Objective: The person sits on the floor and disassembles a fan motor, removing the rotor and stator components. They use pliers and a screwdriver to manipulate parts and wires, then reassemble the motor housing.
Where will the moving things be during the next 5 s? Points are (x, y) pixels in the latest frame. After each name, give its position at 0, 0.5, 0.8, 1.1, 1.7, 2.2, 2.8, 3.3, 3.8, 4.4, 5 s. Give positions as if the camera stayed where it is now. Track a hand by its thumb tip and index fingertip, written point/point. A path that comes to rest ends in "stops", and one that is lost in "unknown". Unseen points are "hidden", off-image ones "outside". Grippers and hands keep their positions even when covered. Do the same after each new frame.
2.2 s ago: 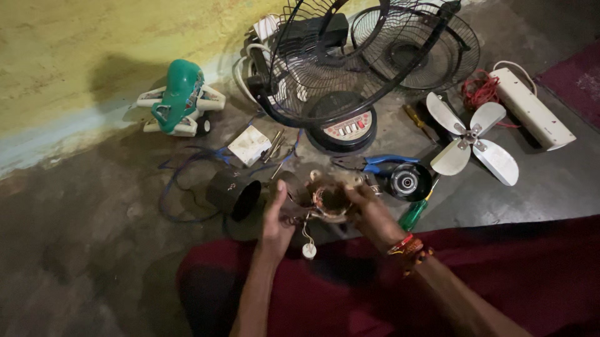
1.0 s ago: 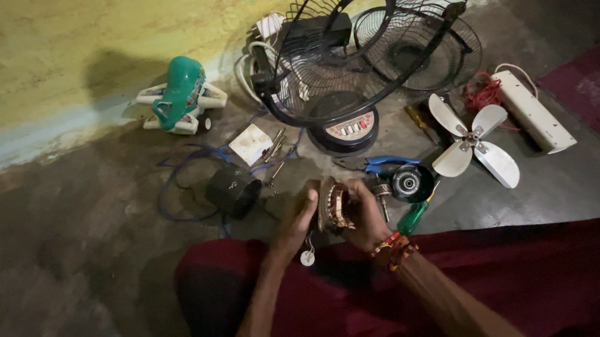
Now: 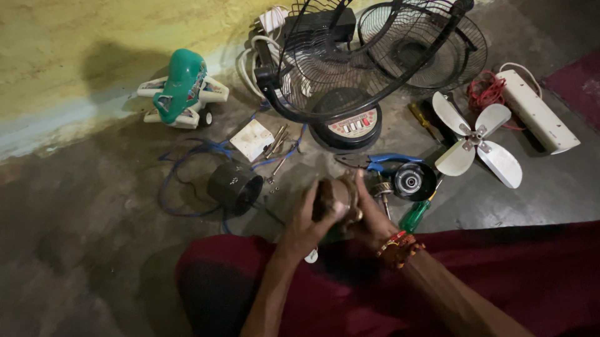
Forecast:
brown metal motor housing with wired capacitor: (331, 199) (341, 199) (345, 198) (336, 192) (346, 199) (345, 199) (338, 200) (311, 186) (302, 204) (294, 207) (299, 206)
stator with copper windings: (352, 200) (363, 199) (367, 202) (363, 205) (367, 205) (365, 204) (360, 203) (331, 189) (308, 188) (296, 187) (302, 185)
black motor end cover with bearing: (412, 181) (412, 181) (412, 181) (412, 181) (412, 181) (412, 181) (412, 181) (412, 181) (412, 181) (412, 187) (337, 184)
left hand: (339, 208)/(317, 178) (355, 214)/(332, 169) (365, 222)/(333, 174) (350, 204)/(324, 174) (365, 224)/(335, 174) (365, 225)/(336, 175) (358, 221)/(328, 175) (297, 189)/(309, 182) (283, 183)/(298, 177) (266, 185)/(286, 171) (276, 183)/(293, 174)
right hand: (361, 172)/(329, 183) (361, 184)/(341, 181) (353, 198)/(346, 182) (336, 219)/(343, 184) (371, 191)/(342, 190) (337, 213)/(338, 190) (357, 183)/(341, 177) (350, 180)/(345, 178) (326, 189)/(335, 163) (416, 212)/(413, 157) (347, 213)/(328, 147)

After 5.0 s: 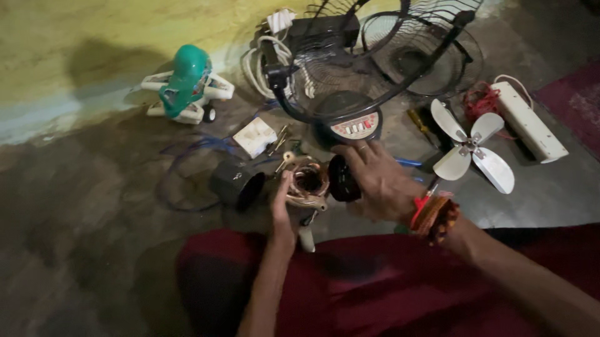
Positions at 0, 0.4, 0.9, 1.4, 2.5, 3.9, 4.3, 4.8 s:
stator with copper windings: (306, 180) (307, 181) (304, 186) (305, 190) (326, 185) (319, 187) (316, 187) (315, 192)
black motor end cover with bearing: (344, 178) (320, 182) (316, 188) (319, 186) (345, 180) (331, 182) (329, 182) (327, 186)
left hand: (281, 177)/(297, 170) (290, 175)/(310, 173) (292, 176)/(309, 171) (292, 178)/(308, 177) (313, 181)/(322, 177) (301, 177)/(324, 174) (299, 181)/(323, 181) (297, 176)/(321, 173)
right hand: (350, 206)/(336, 143) (324, 211)/(313, 153) (320, 213)/(306, 156) (313, 214)/(313, 152) (355, 174)/(348, 155) (332, 188)/(329, 151) (328, 196)/(328, 152) (328, 201)/(327, 160)

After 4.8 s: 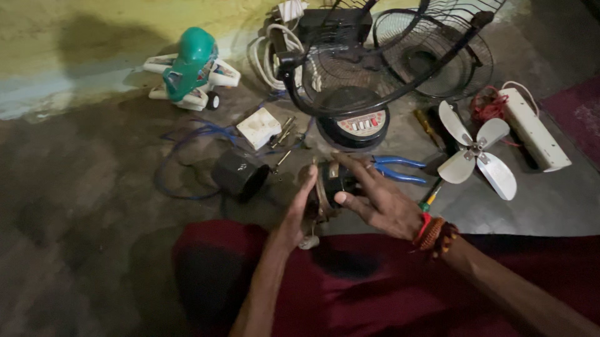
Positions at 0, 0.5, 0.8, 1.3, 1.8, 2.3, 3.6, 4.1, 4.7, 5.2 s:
stator with copper windings: (322, 188) (330, 188) (326, 191) (321, 192) (313, 193) (303, 184) (318, 189) stops
black motor end cover with bearing: (338, 183) (350, 180) (344, 184) (337, 186) (329, 183) (318, 182) (332, 186) (339, 183) (338, 184) (331, 181)
left hand: (306, 170)/(329, 168) (310, 170)/(333, 173) (311, 169)/(334, 178) (306, 171)/(331, 170) (299, 172)/(324, 173) (287, 166)/(319, 164) (308, 170)/(325, 166) (312, 171)/(328, 167) (314, 170)/(331, 165) (303, 170)/(324, 169)
right hand: (340, 198)/(338, 155) (351, 189)/(350, 151) (340, 197)/(340, 158) (332, 200)/(332, 160) (322, 196)/(326, 160) (317, 179)/(323, 151) (333, 176)/(332, 152) (332, 193)/(338, 157) (329, 192)/(335, 157) (328, 176)/(332, 151)

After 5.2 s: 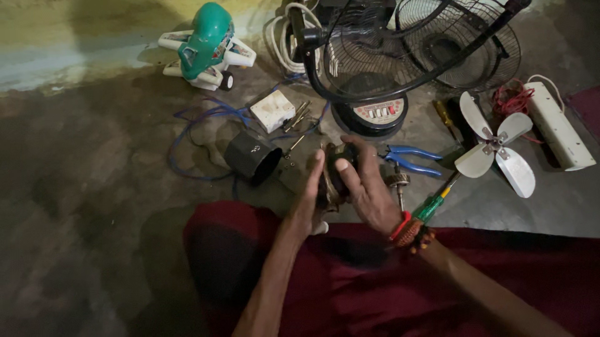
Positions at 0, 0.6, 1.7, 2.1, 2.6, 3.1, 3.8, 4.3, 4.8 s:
brown metal motor housing with wired capacitor: (322, 189) (320, 190) (319, 190) (317, 190) (318, 190) (321, 189) (335, 184) stops
stator with copper windings: (330, 180) (326, 177) (325, 176) (323, 171) (326, 177) (328, 175) (362, 174) (360, 176) (361, 179)
black motor end cover with bearing: (344, 168) (334, 161) (333, 159) (342, 154) (335, 159) (337, 159) (380, 179) (373, 178) (372, 181)
left hand: (315, 156)/(335, 157) (297, 148)/(340, 159) (297, 145)/(341, 156) (293, 146)/(340, 155) (300, 146)/(340, 151) (303, 149)/(339, 158) (334, 160)/(340, 164) (351, 173)/(314, 161) (356, 172)/(323, 159)
right hand: (341, 164)/(346, 138) (368, 166)/(326, 142) (334, 165)/(340, 134) (346, 157)/(351, 127) (338, 164)/(341, 131) (343, 168)/(339, 136) (376, 160)/(362, 153) (369, 162)/(361, 151) (367, 167)/(365, 154)

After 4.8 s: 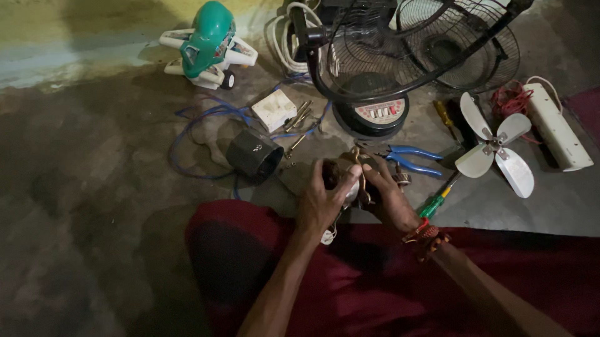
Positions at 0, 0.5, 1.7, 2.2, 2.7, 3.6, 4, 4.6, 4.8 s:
brown metal motor housing with wired capacitor: (340, 182) (337, 184) (324, 185) (323, 181) (316, 183) (309, 179) (312, 177) (316, 174) (316, 175)
stator with copper windings: (362, 178) (367, 171) (358, 167) (350, 169) (328, 179) (343, 171) (346, 170) (364, 177) (365, 175)
black motor end cover with bearing: (373, 180) (382, 184) (378, 190) (374, 192) (342, 173) (359, 162) (358, 163) (375, 168) (377, 168)
left hand: (357, 171)/(323, 157) (335, 158)/(344, 166) (322, 158)/(334, 166) (324, 161)/(327, 161) (308, 165)/(309, 162) (292, 152)/(316, 151) (296, 154)/(315, 150) (302, 152)/(320, 154) (303, 154)/(321, 155)
right hand: (368, 165)/(366, 152) (392, 153)/(361, 155) (391, 149)/(368, 158) (375, 163)/(388, 145) (335, 197)/(337, 147) (356, 194)/(355, 136) (355, 192)/(356, 138) (366, 193)/(373, 147) (366, 195)/(379, 149)

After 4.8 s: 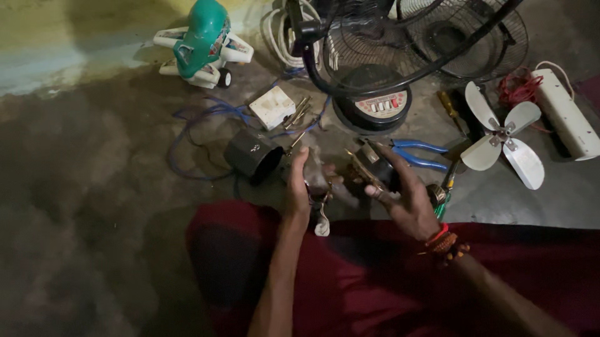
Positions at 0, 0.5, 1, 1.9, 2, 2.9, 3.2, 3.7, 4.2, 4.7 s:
brown metal motor housing with wired capacitor: (315, 173) (345, 178) (340, 175) (329, 175) (330, 175) (313, 173) (310, 172) (306, 172) (310, 172) (315, 170)
stator with copper windings: (365, 172) (360, 159) (353, 170) (340, 174) (342, 174) (330, 159) (329, 156) (321, 168) (323, 165) (332, 172)
black motor end cover with bearing: (377, 165) (375, 156) (363, 168) (351, 169) (351, 168) (343, 171) (338, 167) (334, 171) (332, 168) (345, 174)
left hand: (301, 152)/(321, 153) (350, 170)/(341, 156) (327, 159)/(321, 167) (316, 154)/(311, 162) (320, 155)/(315, 161) (294, 154)/(306, 154) (291, 154)/(306, 160) (288, 152)/(308, 155) (299, 157)/(312, 159) (320, 160)/(300, 153)
right hand: (366, 193)/(379, 146) (368, 175)/(378, 150) (371, 177)/(363, 159) (351, 185)/(356, 159) (358, 166)/(356, 157) (332, 182)/(332, 166) (326, 188)/(324, 178) (321, 179)/(321, 170) (320, 185)/(322, 169) (339, 167)/(331, 147)

